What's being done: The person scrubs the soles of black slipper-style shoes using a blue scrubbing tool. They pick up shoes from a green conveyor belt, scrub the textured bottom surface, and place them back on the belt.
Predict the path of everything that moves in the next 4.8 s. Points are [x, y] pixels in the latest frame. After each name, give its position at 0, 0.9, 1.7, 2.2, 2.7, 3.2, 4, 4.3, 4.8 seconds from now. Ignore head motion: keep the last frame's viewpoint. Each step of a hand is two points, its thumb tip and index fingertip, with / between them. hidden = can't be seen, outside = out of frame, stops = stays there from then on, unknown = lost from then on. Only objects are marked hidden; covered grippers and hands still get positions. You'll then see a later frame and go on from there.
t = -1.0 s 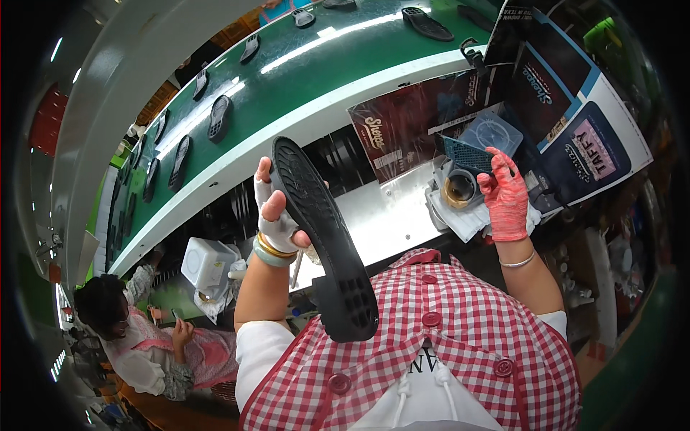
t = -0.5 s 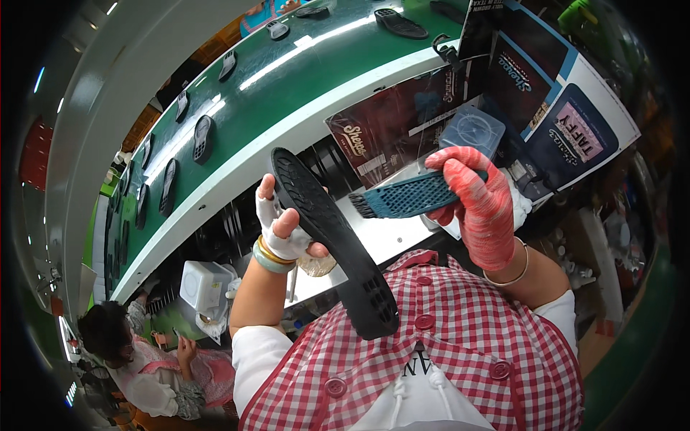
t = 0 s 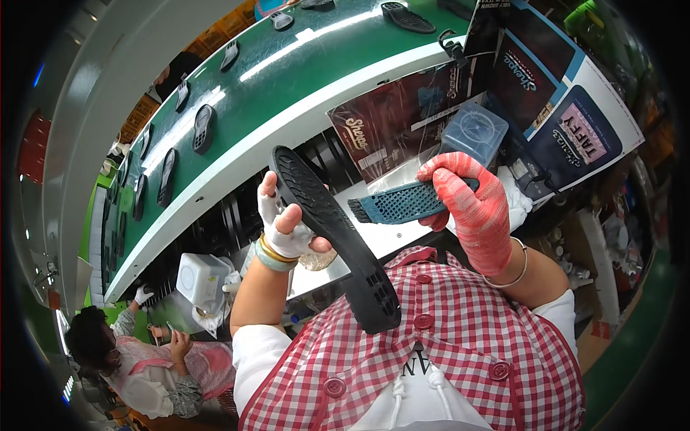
black shoe sole: [340, 237] [302, 47] [314, 64] stops
black shoe sole: [203, 127] [203, 127] [205, 111] [295, 188] [361, 224] [367, 229] [356, 211] [354, 208] [349, 208]
blue scrubbing brush: [408, 201] [487, 176] [479, 188] [462, 174] [456, 182] [456, 183] [384, 207] [381, 210] [380, 231]
left hand: [328, 247]/[299, 203] [301, 67]/[320, 65] [198, 121]/[200, 125] [293, 229]/[298, 210] [352, 248]/[363, 226] [346, 242]/[367, 233] [320, 228]/[358, 207] [322, 225]/[358, 203] [322, 221]/[353, 195]
right hand: [440, 172]/[424, 176] [526, 174]/[518, 167] [512, 186]/[502, 179] [486, 167]/[481, 166] [465, 174]/[465, 174] [465, 174]/[465, 175] [406, 183]/[395, 185] [402, 189]/[393, 190] [396, 209]/[388, 211]

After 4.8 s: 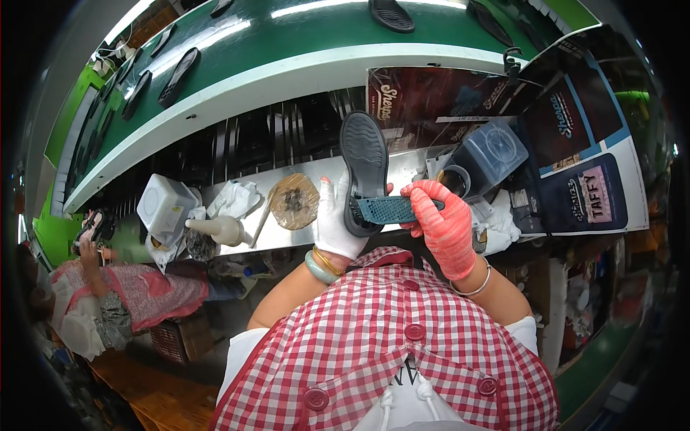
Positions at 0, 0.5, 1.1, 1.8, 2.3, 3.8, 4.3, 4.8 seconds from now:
black shoe sole: [365, 175] [381, 192] [386, 238] [371, 213] [348, 221] [368, 179] [375, 180] [383, 189]
blue scrubbing brush: [389, 210] [389, 222] [371, 232] [421, 211] [467, 188] [395, 198] [398, 187] [412, 149]
left hand: [323, 179]/[364, 163] [333, 179]/[385, 179] [365, 187]/[402, 219] [350, 194]/[374, 207] [321, 222]/[347, 224] [332, 201]/[366, 185] [342, 215]/[378, 191] [350, 234]/[386, 204]
right hand: [416, 193]/[404, 192] [412, 200]/[400, 202] [376, 208]/[372, 209] [449, 193]/[439, 196] [485, 183]/[482, 181] [427, 183]/[412, 176] [426, 176]/[414, 171] [446, 140]/[431, 136]

